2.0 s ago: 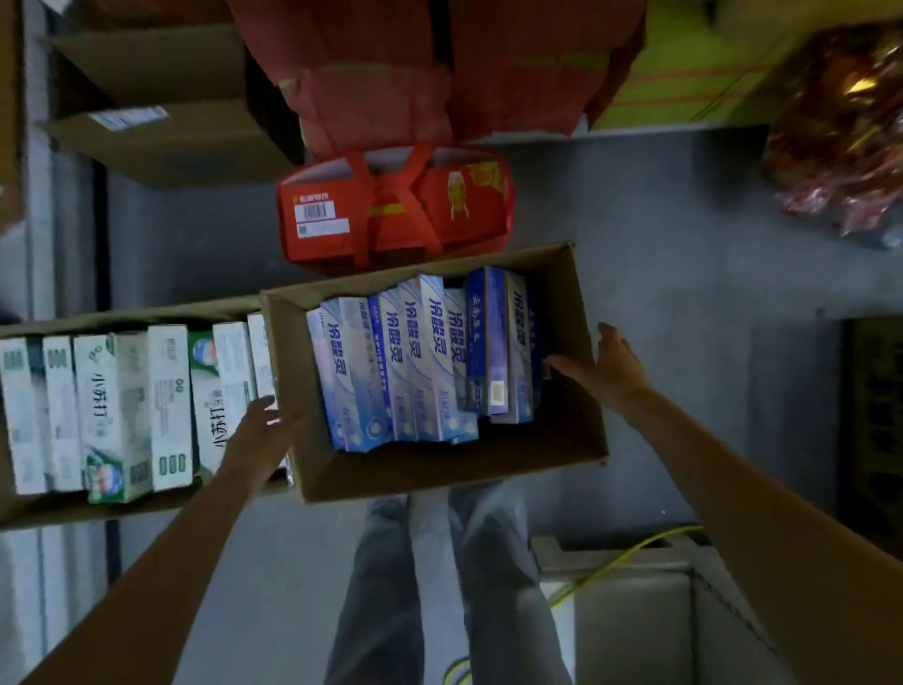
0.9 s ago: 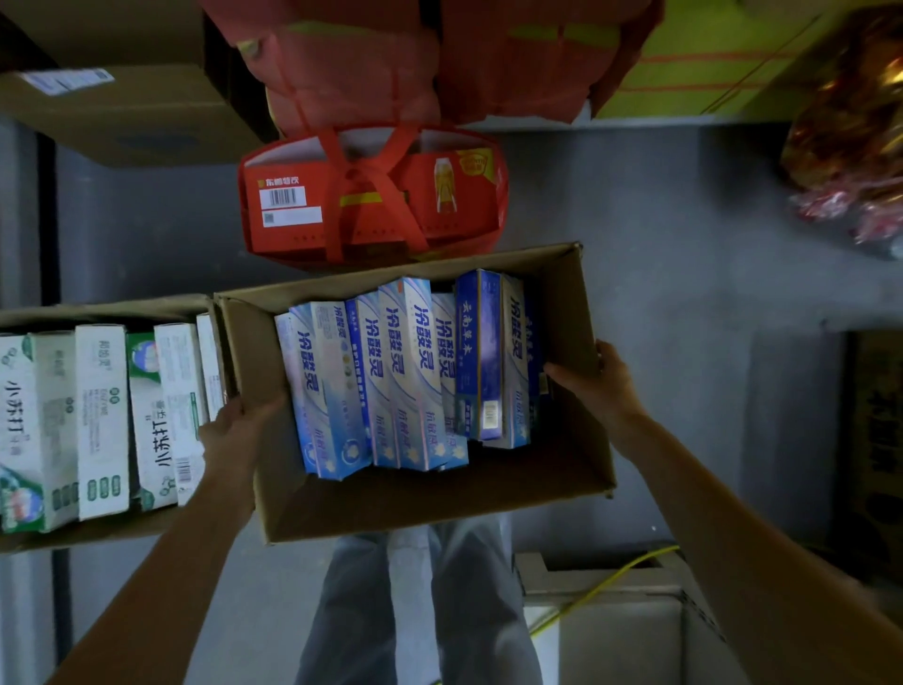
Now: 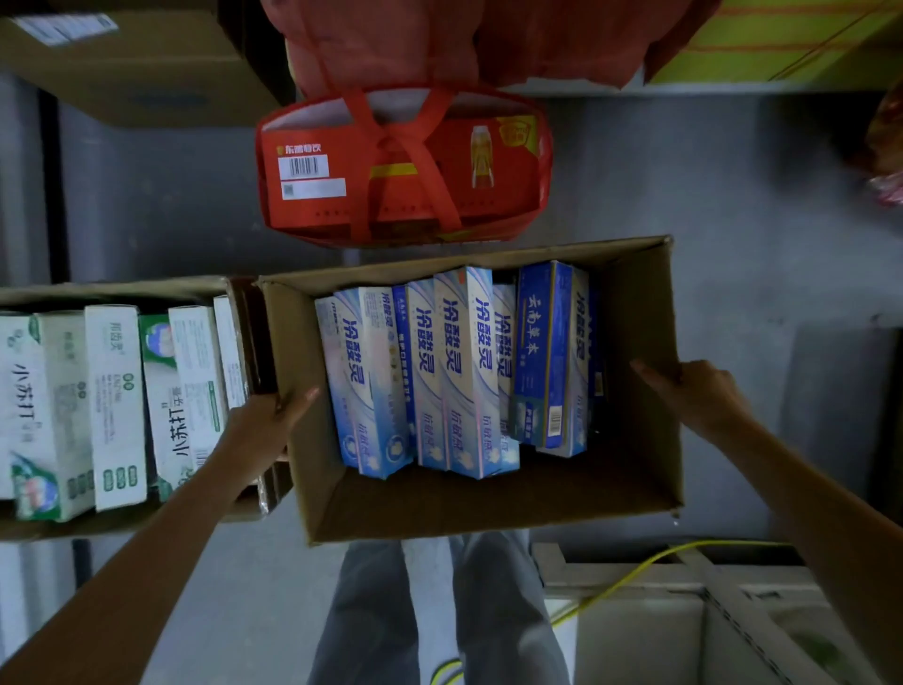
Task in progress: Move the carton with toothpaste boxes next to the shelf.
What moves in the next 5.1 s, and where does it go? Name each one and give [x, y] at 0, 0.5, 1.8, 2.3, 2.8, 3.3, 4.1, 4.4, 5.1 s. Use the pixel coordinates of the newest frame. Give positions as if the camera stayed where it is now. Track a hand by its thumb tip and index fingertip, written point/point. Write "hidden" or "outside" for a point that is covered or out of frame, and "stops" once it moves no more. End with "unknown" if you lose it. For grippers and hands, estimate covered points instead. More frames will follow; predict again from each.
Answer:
cardboard carton of blue toothpaste boxes: [477, 391] [467, 396] outside hidden outside outside outside outside outside
left hand: [316, 386]/[305, 414] [303, 391]/[281, 425] outside unknown
right hand: [636, 358]/[671, 403] [652, 379]/[662, 387] outside unknown

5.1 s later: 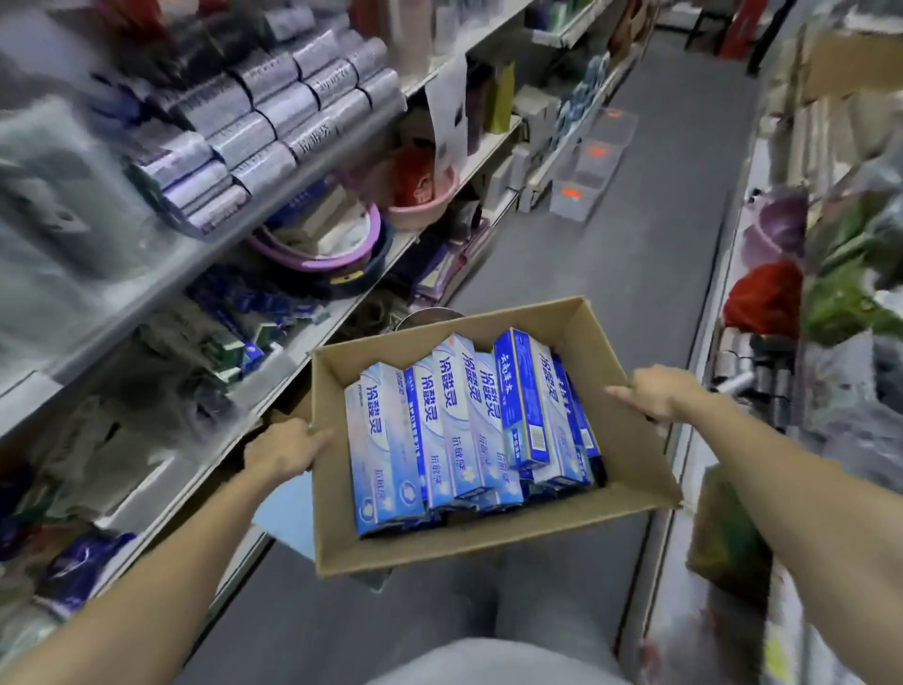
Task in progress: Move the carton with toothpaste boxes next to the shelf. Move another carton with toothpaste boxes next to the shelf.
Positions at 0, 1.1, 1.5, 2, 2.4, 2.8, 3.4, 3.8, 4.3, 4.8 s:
cardboard carton of blue toothpaste boxes: [477, 435] [444, 328] [435, 330] [438, 313] [444, 311] [444, 311] hidden hidden hidden hidden
left hand: [335, 425]/[308, 462] [383, 353]/[386, 371] [380, 354]/[381, 374] [385, 309]/[385, 332] [386, 260]/[375, 283] [338, 271]/[298, 299] unknown
right hand: [602, 385]/[642, 407] [474, 261]/[488, 262] [467, 267]/[481, 267] [447, 250]/[460, 251] [409, 234]/[406, 234] [349, 215]/[320, 215] unknown

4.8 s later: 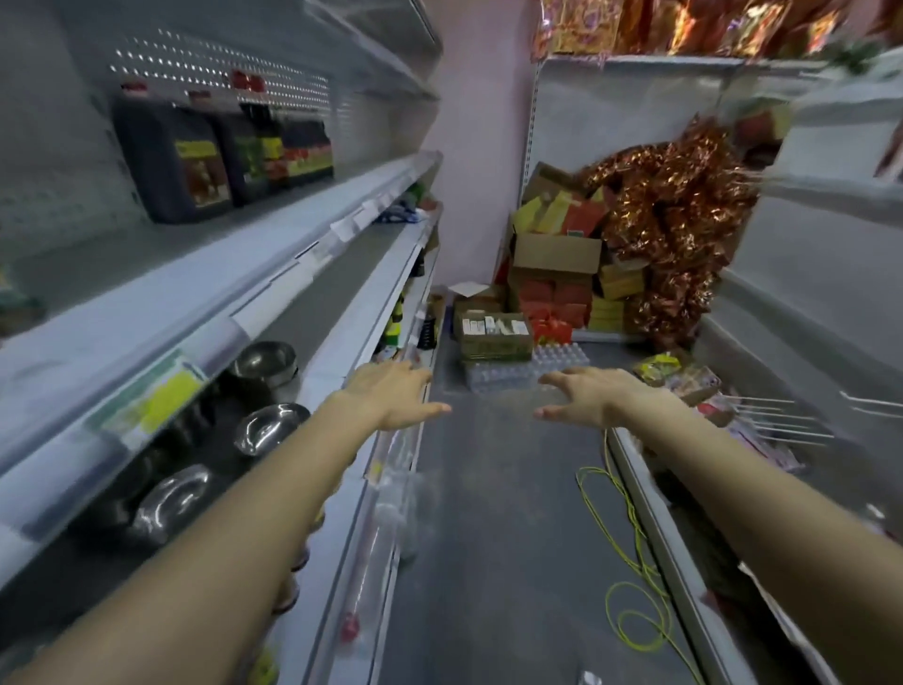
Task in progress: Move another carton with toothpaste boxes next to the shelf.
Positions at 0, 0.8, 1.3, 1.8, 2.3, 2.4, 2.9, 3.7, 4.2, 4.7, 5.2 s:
cardboard carton of white-green toothpaste boxes: [495, 336] [495, 336] [495, 336] [495, 336] [495, 336] [495, 336] [495, 336] [495, 338] [498, 333] [528, 313] [545, 333]
left hand: [452, 404]/[431, 373] [465, 272]/[454, 270] [466, 246]/[456, 249] [477, 250]/[470, 252] [471, 296]/[458, 307] [470, 307]/[454, 314] [467, 326]/[461, 333] [460, 329]/[454, 333] [470, 318]/[464, 319] [517, 290]/[509, 289] [558, 302]/[553, 304]
right hand: [530, 410]/[536, 372] [491, 261]/[496, 255] [502, 248]/[506, 244] [518, 261]/[524, 263] [522, 306]/[529, 309] [522, 316]/[530, 318] [525, 328]/[532, 332] [527, 331]/[534, 336] [533, 334]/[536, 334] [548, 323]/[546, 327] [542, 348]/[532, 351]

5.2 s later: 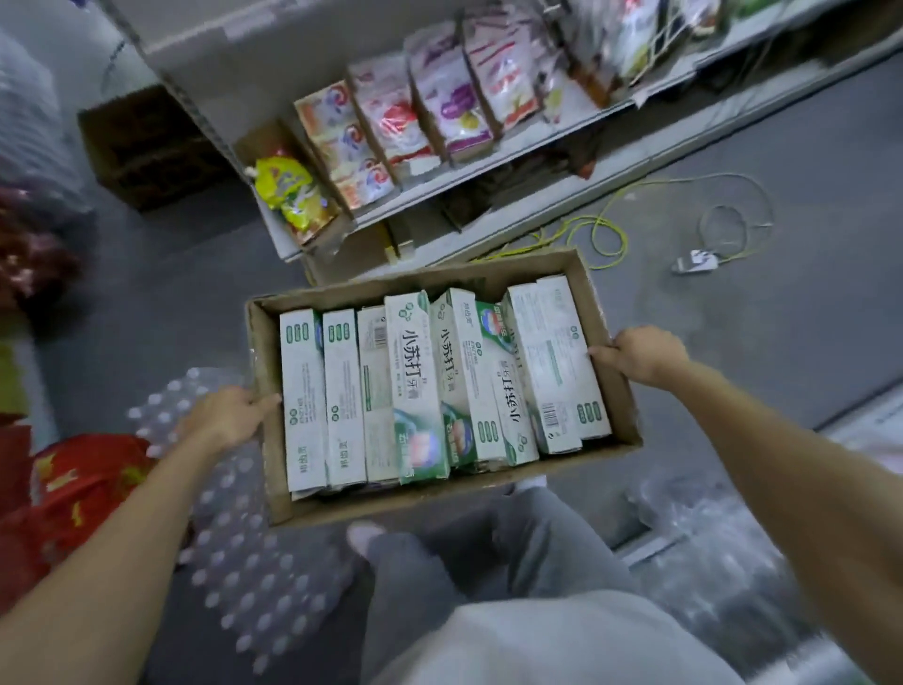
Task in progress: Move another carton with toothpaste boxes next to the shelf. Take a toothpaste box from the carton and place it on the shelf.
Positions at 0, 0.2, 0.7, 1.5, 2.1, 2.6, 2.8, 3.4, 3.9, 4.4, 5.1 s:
cardboard carton of white-green toothpaste boxes: [443, 387] [580, 343] [899, 240] outside outside outside outside outside outside stops
white-green toothpaste box: [416, 386] [416, 386] [416, 386] [416, 386] [416, 386] [416, 386] [416, 386] [416, 386] [416, 386] [416, 386] outside
white-green toothpaste box: [467, 379] [467, 379] [467, 379] [467, 379] [467, 379] [467, 379] [467, 379] [467, 379] [467, 379] [467, 379] outside
left hand: [280, 392]/[264, 416] [436, 320]/[418, 355] [777, 137]/[744, 150] outside outside outside outside outside outside outside outside
right hand: [588, 346]/[623, 365] [754, 319]/[783, 345] outside outside outside outside outside outside outside outside outside

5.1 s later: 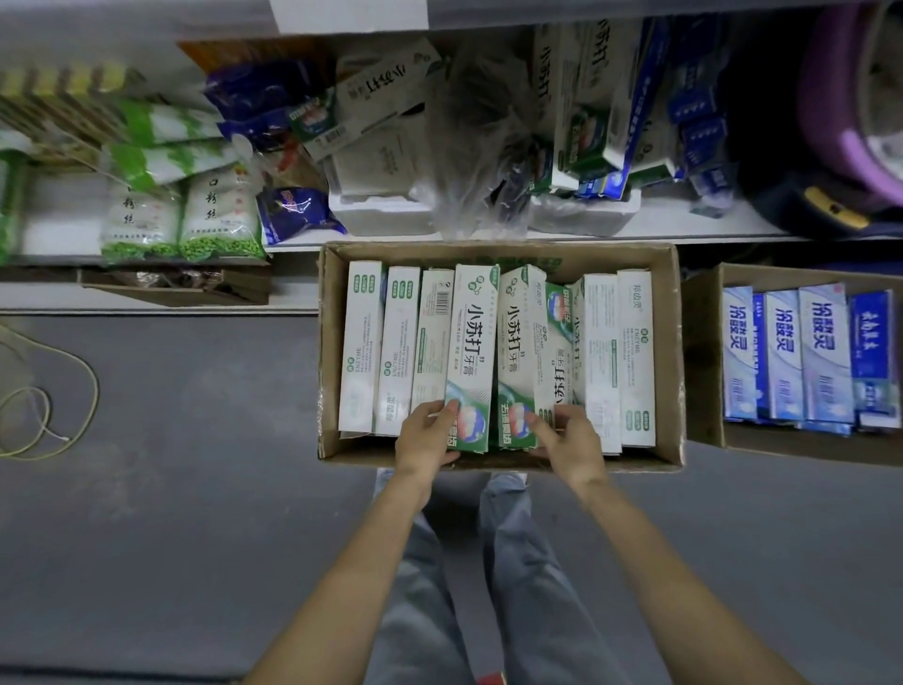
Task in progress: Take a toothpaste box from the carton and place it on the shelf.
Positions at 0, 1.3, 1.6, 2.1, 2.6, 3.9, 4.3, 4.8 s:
white-green toothpaste box: [471, 357] [456, 367] [335, 438] hidden hidden hidden hidden hidden
white-green toothpaste box: [523, 357] [519, 349] [503, 356] hidden hidden hidden hidden hidden
left hand: [454, 402]/[451, 404] [451, 448]/[444, 422] [360, 531]/[362, 458] unknown
right hand: [526, 415]/[545, 412] [522, 456]/[529, 429] [478, 560]/[506, 483] unknown

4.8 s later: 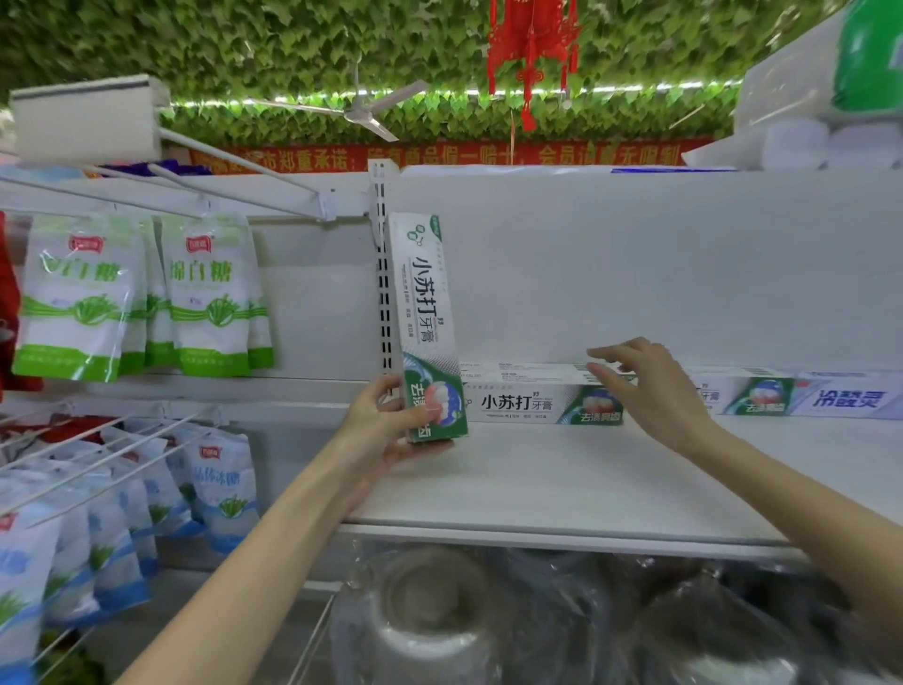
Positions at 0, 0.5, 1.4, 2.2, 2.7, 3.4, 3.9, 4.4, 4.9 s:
white-green toothpaste box: [426, 326] [668, 258] [758, 426] [709, 406] [711, 404] outside hidden hidden hidden
left hand: [444, 415]/[428, 384] [688, 352]/[658, 340] [649, 385]/[624, 352] [644, 389]/[622, 360] [659, 383]/[634, 346] outside/[827, 573] outside outside outside
right hand: [594, 361]/[588, 349] [706, 357]/[656, 359] [836, 442]/[822, 409] [767, 408]/[794, 374] [766, 407]/[789, 374] outside/[866, 577] outside outside outside

